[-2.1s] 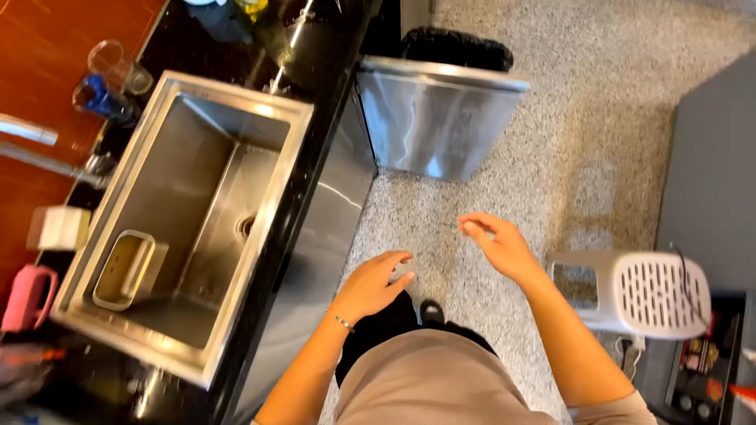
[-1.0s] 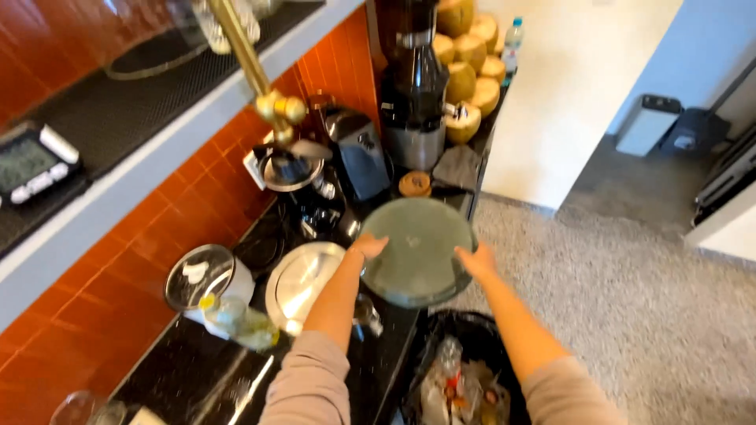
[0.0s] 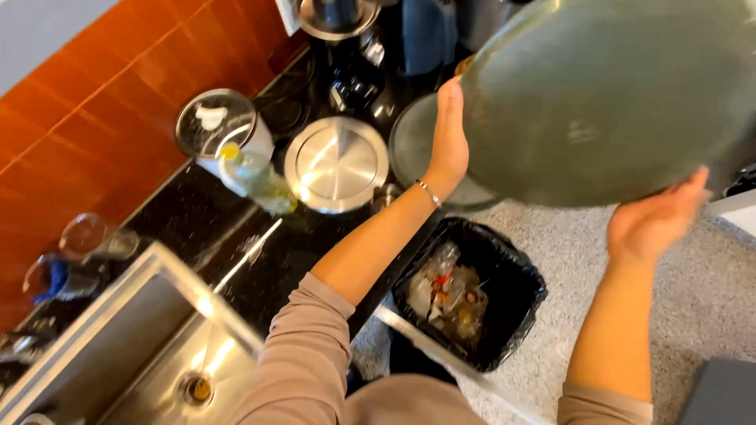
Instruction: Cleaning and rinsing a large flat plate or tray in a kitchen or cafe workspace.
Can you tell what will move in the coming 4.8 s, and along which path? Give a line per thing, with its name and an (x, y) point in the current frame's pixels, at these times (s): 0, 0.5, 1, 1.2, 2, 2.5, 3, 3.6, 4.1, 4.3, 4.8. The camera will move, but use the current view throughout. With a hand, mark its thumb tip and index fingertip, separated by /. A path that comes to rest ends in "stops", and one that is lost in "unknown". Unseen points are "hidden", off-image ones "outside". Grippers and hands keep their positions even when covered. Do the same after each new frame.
round dark tray with green underside: (608, 100) (356, 275) (313, 299) (419, 289) stops
trash bin with black liner: (467, 293) (467, 293) (467, 293) (467, 293) (467, 293) (467, 293) (570, 282) (573, 274) (558, 273) (527, 254) (504, 234)
stainless steel cabinet door: (455, 366) (455, 366) (455, 366) (455, 366) (389, 366) (439, 392) stops
left hand: (454, 91)/(463, 85) (233, 319)/(247, 301) (230, 321)/(228, 315) (213, 365)/(204, 352) outside (579, 402)/(555, 400) (573, 352)/(570, 364) (568, 348)/(568, 349) (541, 337)/(538, 340) (509, 315)/(504, 317) (478, 280)/(478, 278)
right hand: (676, 185)/(690, 150) (455, 258)/(458, 239) (373, 283)/(377, 270) (427, 340)/(420, 330) outside (662, 394)/(648, 393) (615, 305)/(612, 312) (602, 312)/(598, 314) (578, 300)/(573, 302) (545, 279)/(537, 281) (514, 236)/(510, 238)

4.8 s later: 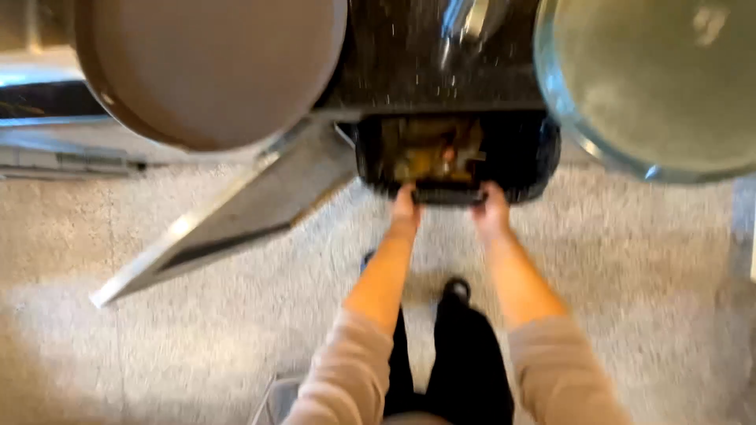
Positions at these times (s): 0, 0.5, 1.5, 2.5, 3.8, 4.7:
trash bin with black liner: (456, 151) (422, 155) (422, 155) hidden hidden hidden
stainless steel cabinet door: (236, 213) (236, 213) (290, 198) (383, 134) hidden hidden
left hand: (410, 183)/(413, 182) (398, 140)/(398, 146) (256, 256)/(240, 256) (258, 263)/(272, 263) outside outside
right hand: (485, 181)/(479, 179) (514, 147)/(488, 153) (424, 336)/(421, 310) (387, 207)/(401, 187) outside outside

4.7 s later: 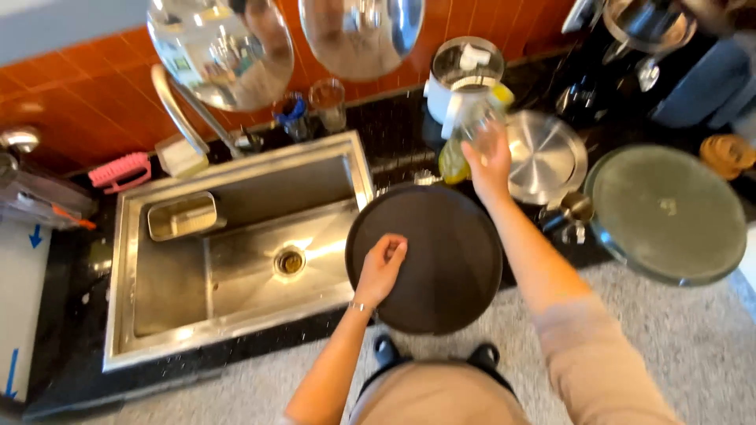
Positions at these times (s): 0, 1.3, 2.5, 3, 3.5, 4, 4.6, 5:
clear bottle of yellow dish soap: (472, 136) (494, 194) (461, 243) (474, 208) (490, 169) (474, 155) (473, 167) (473, 167)
small steel pitcher: (569, 211) (569, 211) (569, 211) (569, 211) (569, 211) (569, 211) (581, 217) (552, 217)
left hand: (404, 246)/(405, 245) (396, 231)/(399, 232) (369, 223)/(378, 226) (362, 217)/(371, 219) (386, 227)/(392, 226) (447, 235)/(445, 228) (407, 252)/(376, 240) (406, 263)/(367, 257)
right hand: (462, 148)/(488, 122) (461, 226)/(455, 216) (462, 258)/(459, 230) (464, 232)/(468, 195) (478, 170)/(489, 145) (481, 160)/(519, 124) (568, 230)/(605, 203) (546, 236)/(567, 203)

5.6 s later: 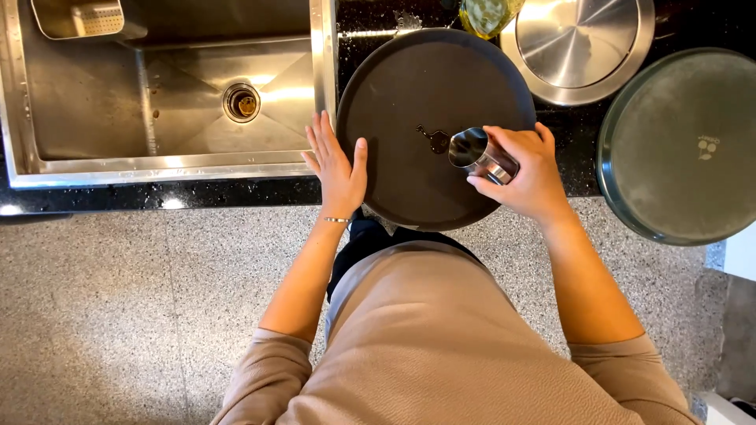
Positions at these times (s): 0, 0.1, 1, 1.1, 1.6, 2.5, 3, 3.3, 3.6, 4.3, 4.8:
small steel pitcher: (481, 155) (478, 156) (496, 173) (497, 177) (555, 170) (584, 168) hidden hidden hidden hidden hidden
pink scrub brush: outside outside outside outside outside outside outside outside outside outside (117, 46)
left hand: (363, 140)/(322, 114) (362, 138)/(323, 110) (395, 130)/(368, 85) (400, 130)/(376, 86) (453, 146)/(435, 100) (438, 182)/(423, 140) (134, 215)/(101, 190) (1, 234)/outside (6, 206)/outside outside outside
right hand: (475, 182)/(486, 131) (473, 184)/(483, 134) (488, 202)/(501, 154) (489, 204)/(502, 156) (535, 196)/(588, 154) (587, 172)/(655, 164) (173, 183)/(165, 163) (18, 138)/(23, 119) outside outside (114, 47)/(119, 70)

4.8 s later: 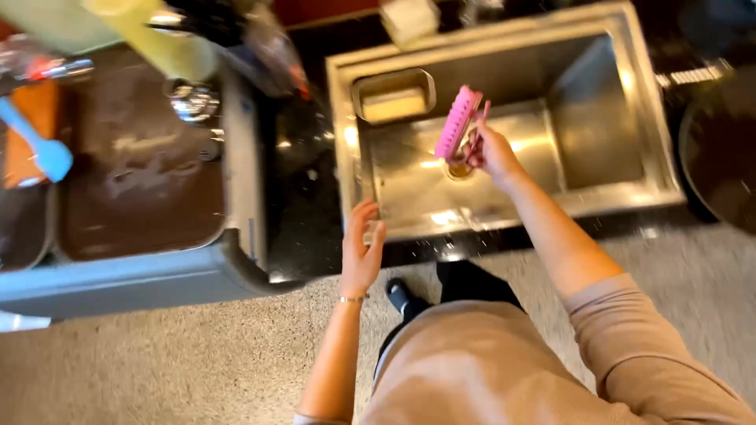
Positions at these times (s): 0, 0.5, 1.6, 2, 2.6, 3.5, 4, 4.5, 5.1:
pink scrub brush: (459, 123) (572, 125) (564, 112) (561, 107) (524, 105) (548, 122) (567, 127) (556, 148) (573, 131)
left hand: (383, 224)/(375, 204) (527, 126)/(517, 109) (562, 72)/(556, 70) (591, 62)/(569, 74) (517, 113)/(513, 114) (537, 107)/(557, 125) (552, 97)/(554, 110) (532, 42)/(518, 47) (530, 9)/(530, 7)
right hand: (481, 122)/(475, 140) (564, 143)/(562, 144) (544, 82)/(548, 88) (572, 75)/(562, 87) (531, 84)/(530, 76) (574, 114)/(558, 107) (566, 133)/(586, 103) (558, 154)/(563, 131) (579, 139)/(586, 112)

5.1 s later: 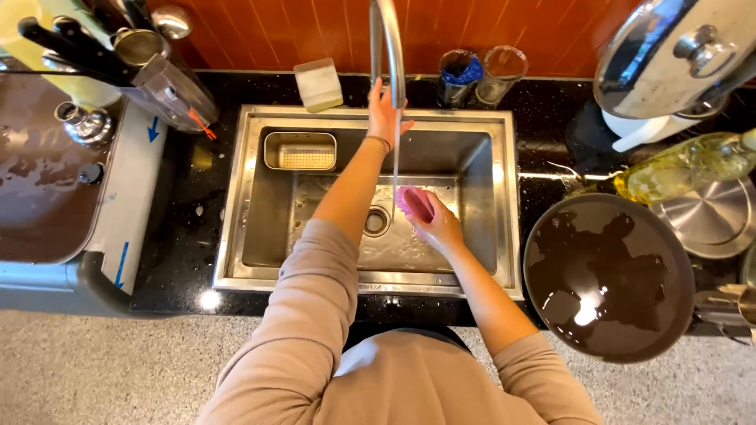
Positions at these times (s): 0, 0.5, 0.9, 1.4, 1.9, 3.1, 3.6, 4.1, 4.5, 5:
round dark tray with green underside: (608, 277) (608, 277) (608, 277) (608, 277) (608, 277) (673, 273) (672, 265) (681, 271) (667, 275) (680, 273)
pink scrub brush: (413, 204) (411, 222) (395, 211) (587, 235) (620, 261) (591, 243) (595, 238) (582, 291) (621, 275) (580, 310)
left hand: (376, 84)/(396, 82) (395, 164)/(397, 169) (361, 205)/(361, 202) (450, 220)/(457, 214) (538, 242)/(525, 214) (557, 248)/(539, 214) (556, 248)/(538, 215) (557, 244)/(541, 211) (547, 244)/(536, 215) (548, 239)/(541, 213)
right hand: (411, 213)/(425, 190) (407, 238)/(417, 216) (389, 229)/(401, 205) (569, 243)/(606, 230) (605, 276)/(628, 252) (582, 259)/(594, 234) (584, 260)/(598, 242) (580, 311)/(586, 281) (610, 289)/(629, 272) (579, 332)/(580, 305)

